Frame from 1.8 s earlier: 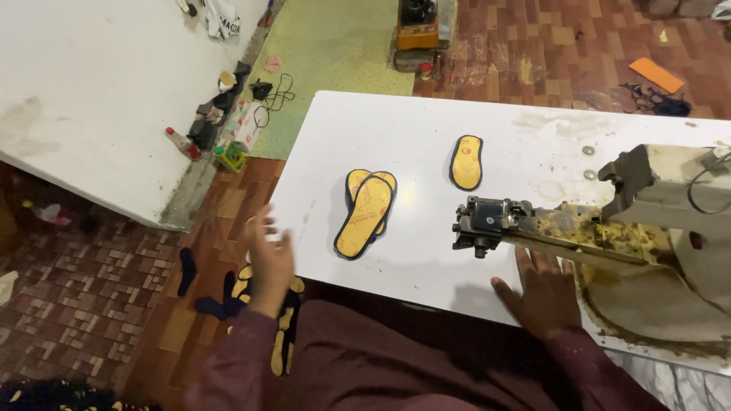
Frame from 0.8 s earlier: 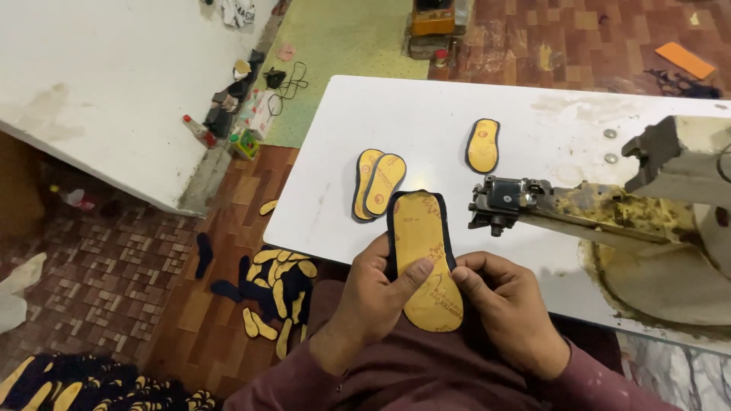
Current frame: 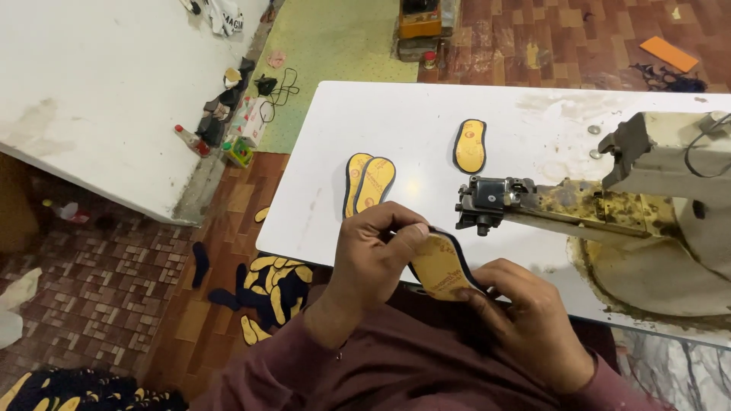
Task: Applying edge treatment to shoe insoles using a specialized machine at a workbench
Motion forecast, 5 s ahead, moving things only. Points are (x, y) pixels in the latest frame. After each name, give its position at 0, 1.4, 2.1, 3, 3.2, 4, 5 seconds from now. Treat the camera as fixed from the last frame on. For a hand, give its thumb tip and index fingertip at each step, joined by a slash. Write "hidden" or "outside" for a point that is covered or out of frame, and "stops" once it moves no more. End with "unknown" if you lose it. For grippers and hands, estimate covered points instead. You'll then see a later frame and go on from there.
large yellow insole with dark edge: (440, 265) (474, 205) (499, 195) (483, 163) (469, 160) (458, 184) (476, 223)
left hand: (422, 226)/(425, 235) (469, 204)/(460, 182) (486, 195)/(475, 173) (483, 164)/(466, 168) (475, 165)/(453, 176) (483, 178)/(474, 155) (488, 194)/(468, 182)
right hand: (464, 294)/(466, 282) (504, 244)/(496, 239) (493, 254)/(513, 240) (487, 252)/(515, 224) stops

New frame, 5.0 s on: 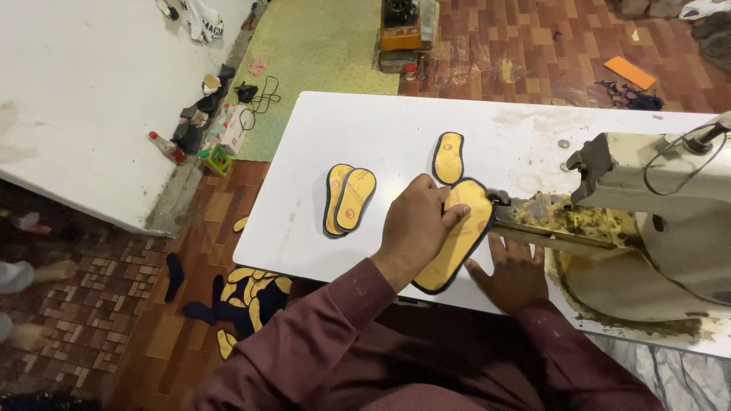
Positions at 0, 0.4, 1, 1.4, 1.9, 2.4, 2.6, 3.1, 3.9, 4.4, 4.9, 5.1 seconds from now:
large yellow insole with dark edge: (455, 235) (470, 223) (465, 180) (431, 186) (433, 190) (434, 198) (434, 204) (465, 247) (420, 188) (310, 246) hidden hidden
left hand: (465, 207)/(446, 195) (473, 228)/(438, 190) (465, 186)/(450, 184) (452, 194)/(432, 201) (456, 194)/(360, 167) (472, 192)/(481, 187) (471, 193)/(477, 186) (470, 214)/(456, 203) (404, 178)/(416, 154) (299, 200)/(342, 198) (377, 169)/(369, 162) (447, 160)/(421, 142)
right hand: (468, 264)/(493, 237) (485, 271)/(495, 244) (466, 262)/(491, 233) stops

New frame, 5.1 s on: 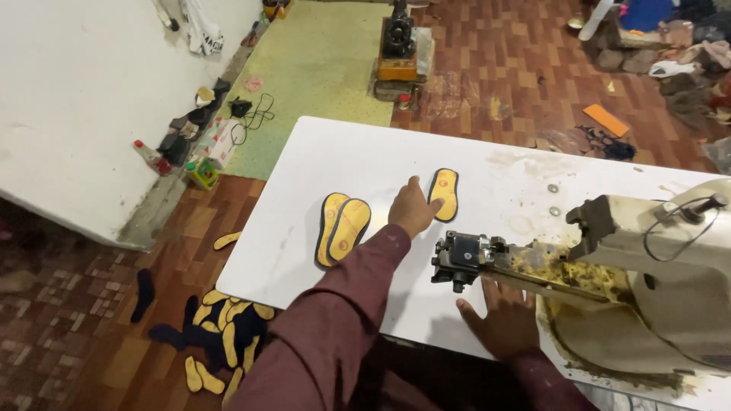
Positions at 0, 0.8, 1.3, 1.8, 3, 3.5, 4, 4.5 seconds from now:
small yellow insole with dark edge: (444, 194) (417, 288) (455, 291) (436, 320) (454, 272) (475, 260) (469, 246) (462, 234)
left hand: (441, 200)/(416, 179) (408, 330)/(403, 303) (412, 339)/(410, 336) (419, 343)/(426, 294) (451, 273)/(447, 249) (471, 259)/(456, 239) (469, 247)/(453, 235) (464, 236)/(446, 228)
right hand: (461, 304)/(487, 282) (417, 310)/(420, 285) (447, 309)/(447, 293) (435, 339)/(431, 319) (456, 313)/(459, 289) (448, 303)/(475, 291) (448, 303)/(473, 290) (449, 303)/(471, 282)

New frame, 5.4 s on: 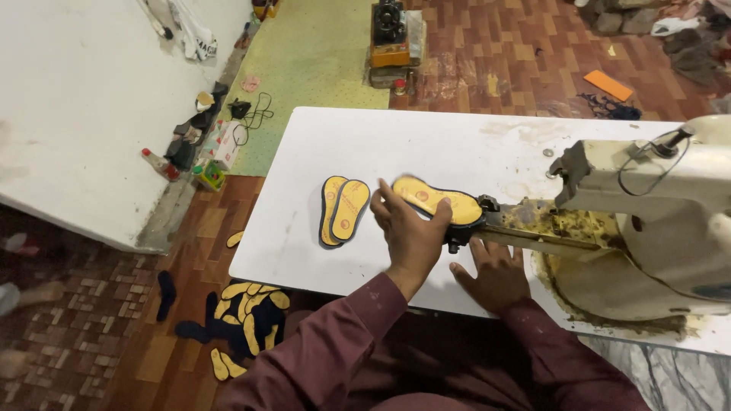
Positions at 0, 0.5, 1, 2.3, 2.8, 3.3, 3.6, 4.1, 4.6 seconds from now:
small yellow insole with dark edge: (437, 201) (443, 206) (443, 209) (464, 231) (464, 213) (429, 199) (457, 214) (463, 217) (464, 209)
left hand: (449, 206)/(382, 181) (463, 201)/(468, 195) (462, 200)/(468, 196) (469, 231)/(438, 205) (468, 233)/(446, 234) (439, 209)/(425, 199) (459, 223)/(429, 189) (464, 225)/(438, 193) (465, 220)/(436, 187)
right hand: (454, 266)/(473, 243) (455, 267)/(473, 241) (454, 267)/(473, 244) (460, 270)/(470, 251) (448, 268)/(478, 261) (454, 267)/(472, 243) (453, 268)/(473, 246) (451, 267)/(479, 256) (452, 267)/(479, 259)

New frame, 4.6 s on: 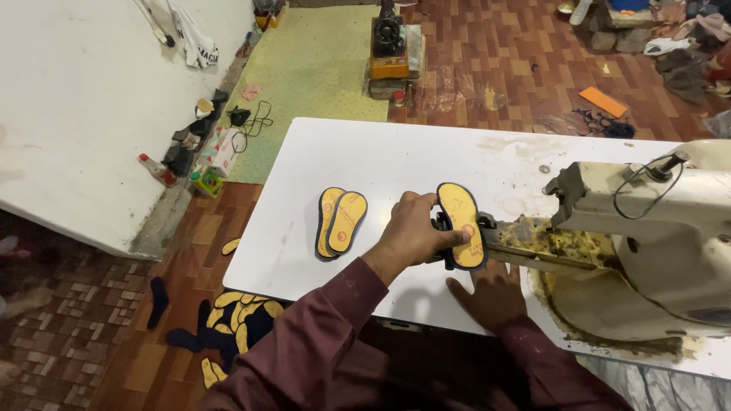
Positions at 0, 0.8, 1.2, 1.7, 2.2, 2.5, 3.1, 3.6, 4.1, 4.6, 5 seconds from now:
small yellow insole with dark edge: (461, 226) (451, 198) (438, 206) (453, 221) (454, 222) (455, 223) (455, 227) (458, 231) (458, 258) (468, 239) (460, 214)
left hand: (463, 238)/(434, 203) (460, 211)/(443, 209) (463, 219)/(430, 205) (466, 214)/(471, 211) (469, 218)/(474, 210) (467, 216)/(473, 212) (463, 214)/(469, 212) (462, 216)/(456, 218) (463, 235)/(447, 235) (467, 231)/(448, 219) (465, 209)/(465, 205)
right hand: (449, 283)/(476, 275) (451, 281)/(470, 258) (454, 283)/(471, 261) (453, 282)/(471, 260) (452, 283)/(471, 256) (454, 284)/(472, 256) (452, 281)/(471, 257) (452, 283)/(470, 259) (459, 286)/(471, 260) (443, 280)/(471, 264) (451, 283)/(472, 266)

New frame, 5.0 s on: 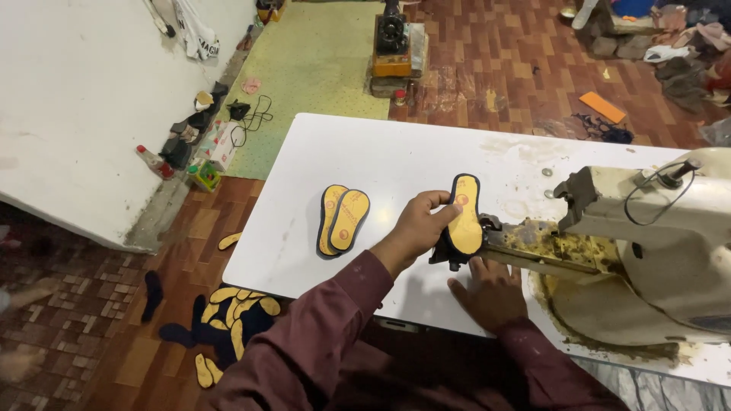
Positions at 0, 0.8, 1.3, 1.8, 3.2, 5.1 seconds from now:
small yellow insole with dark edge: (465, 216) (235, 312) hidden hidden hidden hidden
small yellow insole with dark edge: (328, 220) (328, 220) (328, 220) (335, 215) (411, 246) (454, 269)
small yellow insole with dark edge: (348, 220) (348, 220) (348, 220) (368, 216) (379, 223) (379, 223)
left hand: (470, 211)/(470, 207) (230, 275)/(256, 299) (290, 245)/(284, 237) (361, 231)/(332, 198) (400, 264)/(392, 234) unknown
right hand: (451, 285)/(472, 268) (452, 283)/(473, 260) (450, 284)/(475, 284) (453, 285)/(475, 274) (432, 279)/(439, 250) (471, 271)/(462, 284)

